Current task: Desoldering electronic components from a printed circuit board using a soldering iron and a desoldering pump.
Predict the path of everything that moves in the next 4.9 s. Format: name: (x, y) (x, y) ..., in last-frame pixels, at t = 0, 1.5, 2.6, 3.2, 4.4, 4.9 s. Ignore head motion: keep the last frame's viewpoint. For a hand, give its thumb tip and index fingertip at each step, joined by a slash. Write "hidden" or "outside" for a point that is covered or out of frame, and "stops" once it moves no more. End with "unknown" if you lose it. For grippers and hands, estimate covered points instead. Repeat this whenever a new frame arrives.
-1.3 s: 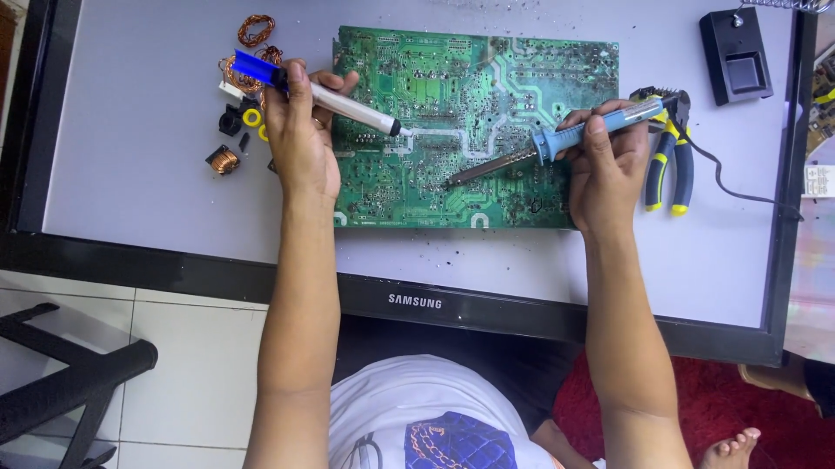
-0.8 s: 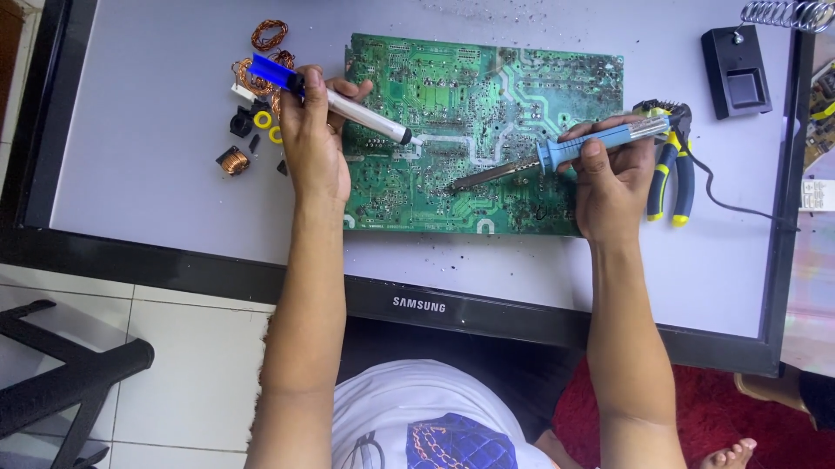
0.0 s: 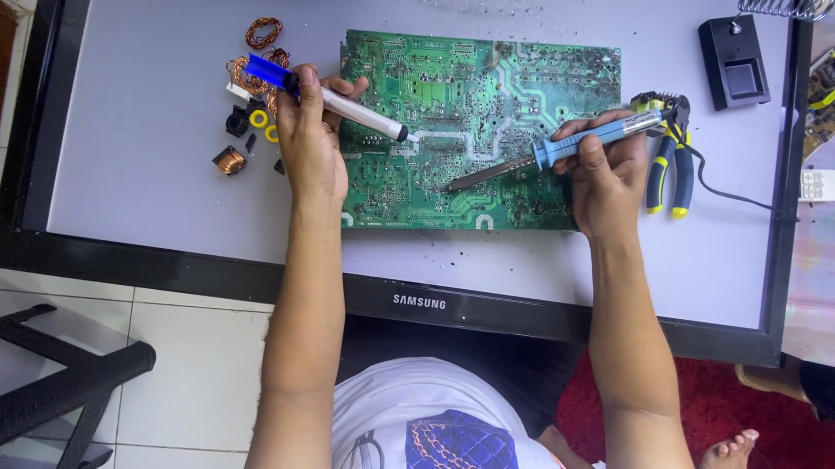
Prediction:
light blue soldering iron: (557, 151) (566, 147) (584, 185) (575, 186) (570, 170) (595, 163)
right hand: (585, 136)/(596, 125) (598, 130)/(613, 122) (624, 169)/(711, 168) (614, 173)/(704, 168) (606, 146)/(630, 148) (638, 135)/(654, 141)

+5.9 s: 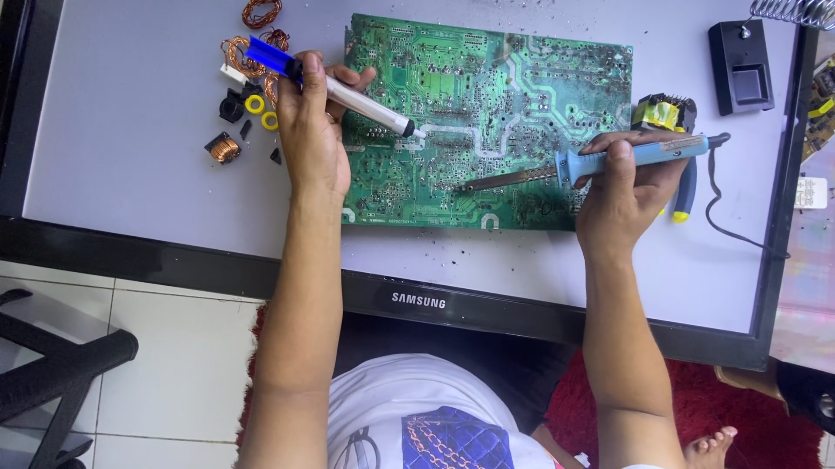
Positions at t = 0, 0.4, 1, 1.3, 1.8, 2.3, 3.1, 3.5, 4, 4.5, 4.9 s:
light blue soldering iron: (581, 165) (585, 163) (581, 166) (583, 170) (581, 175) (579, 162) (579, 172) (579, 169) (584, 168) (583, 164) (604, 155)
right hand: (621, 141)/(640, 144) (628, 141)/(644, 142) (621, 144)/(641, 144) (625, 147)/(643, 148) (626, 159)/(646, 156) (607, 145)/(633, 138) (611, 158)/(643, 152) (616, 153)/(639, 151) (621, 149)/(644, 146) (618, 138)/(644, 141) (649, 132)/(667, 134)

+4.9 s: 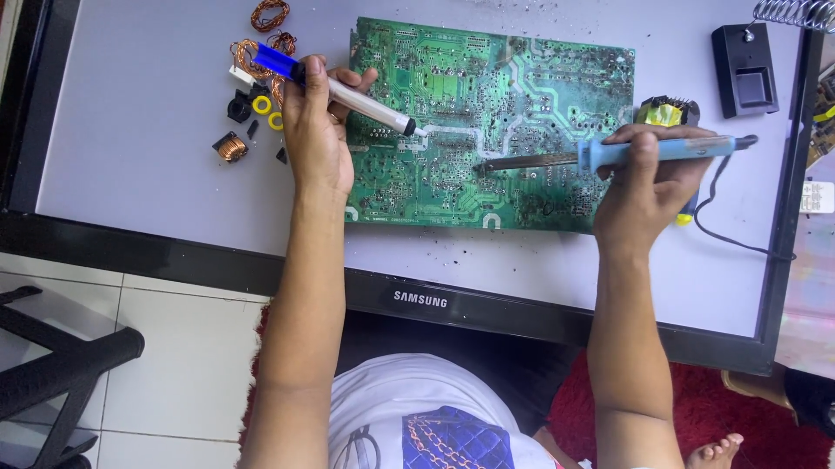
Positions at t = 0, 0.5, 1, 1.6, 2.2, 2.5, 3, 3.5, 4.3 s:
light blue soldering iron: (604, 155) (583, 173) (578, 193) (594, 144) (582, 161) (585, 160) (584, 147) (585, 161) (575, 152)
right hand: (649, 133)/(667, 134) (622, 161)/(647, 153) (608, 179)/(643, 187) (639, 130)/(639, 134) (619, 152)/(636, 139) (626, 145)/(641, 138) (627, 133)/(624, 139) (631, 143)/(639, 139) (607, 135)/(635, 118)

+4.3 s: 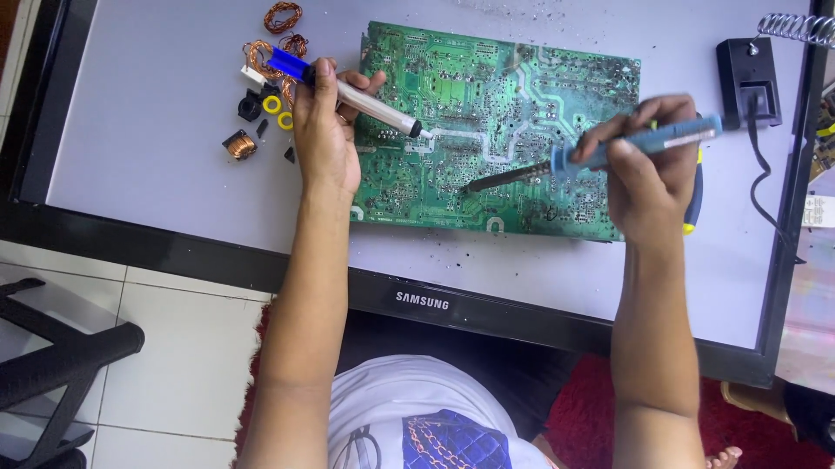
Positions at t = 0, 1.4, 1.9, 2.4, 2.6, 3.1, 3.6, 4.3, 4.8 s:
light blue soldering iron: (579, 158) (568, 166) (569, 182) (568, 175) (560, 163) (539, 152) (555, 150) (569, 192) (555, 229)
right hand: (611, 142)/(639, 126) (609, 131)/(637, 138) (610, 152)/(643, 160) (604, 145)/(640, 151) (593, 126)/(620, 130) (556, 109)/(590, 107) (595, 112)/(618, 120) (618, 177)/(636, 183) (582, 237)/(616, 241)

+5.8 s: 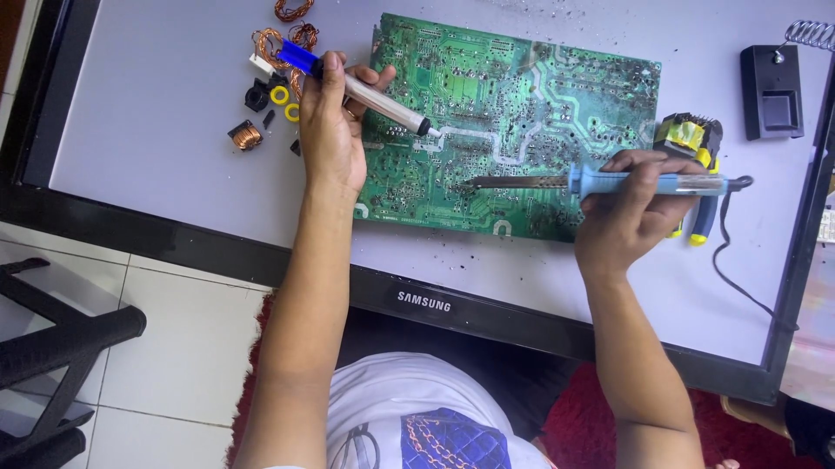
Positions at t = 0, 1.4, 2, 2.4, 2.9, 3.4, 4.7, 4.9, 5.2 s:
light blue soldering iron: (598, 182) (586, 179) (584, 175) (588, 173) (578, 178) stops
right hand: (653, 166)/(661, 168) (635, 161)/(643, 165) (634, 155)/(637, 161) (637, 161)/(643, 163) (625, 163)/(634, 166) (631, 159)/(638, 160) (628, 152)/(637, 156) (621, 155)/(641, 156) (620, 151)/(639, 155)

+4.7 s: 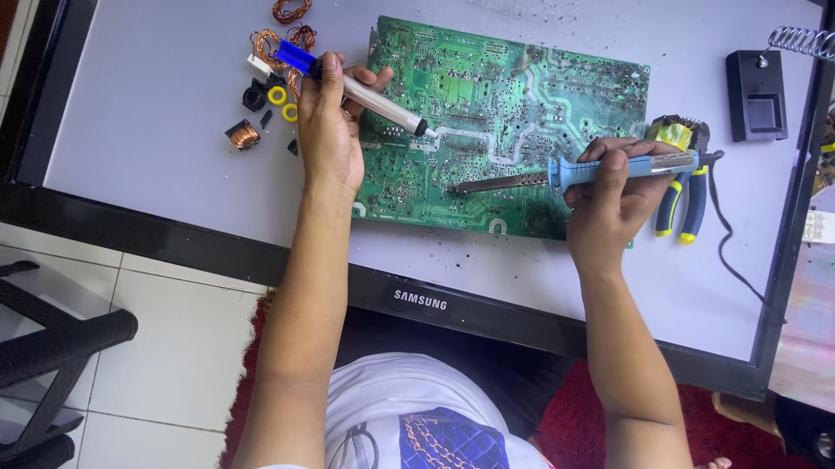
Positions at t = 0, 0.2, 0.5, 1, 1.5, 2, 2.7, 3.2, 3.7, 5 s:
light blue soldering iron: (577, 172) (573, 174) (574, 173) (573, 185) (575, 186) (576, 182) (614, 178) (577, 169) (594, 159) (576, 159)
silver and blue desoldering pump: (352, 89) (353, 89) (352, 89) (352, 89) (342, 84) (403, 127) (437, 141) (367, 74) (347, 81) (337, 60)
left hand: (329, 62)/(341, 62) (330, 62)/(342, 62) (328, 62)/(342, 62) (328, 63)/(342, 62) (325, 61)/(326, 43) (423, 129)/(412, 99) (461, 158)/(463, 131) (372, 57)/(364, 39) (332, 52)/(336, 43) (242, 36)/(335, 49)
right hand: (619, 151)/(628, 155) (612, 154)/(631, 155) (611, 150)/(629, 154) (614, 171)/(630, 172) (618, 166)/(630, 173) (619, 158)/(627, 166) (669, 155)/(667, 164) (624, 148)/(627, 157) (645, 135)/(639, 146) (627, 138)/(637, 143)

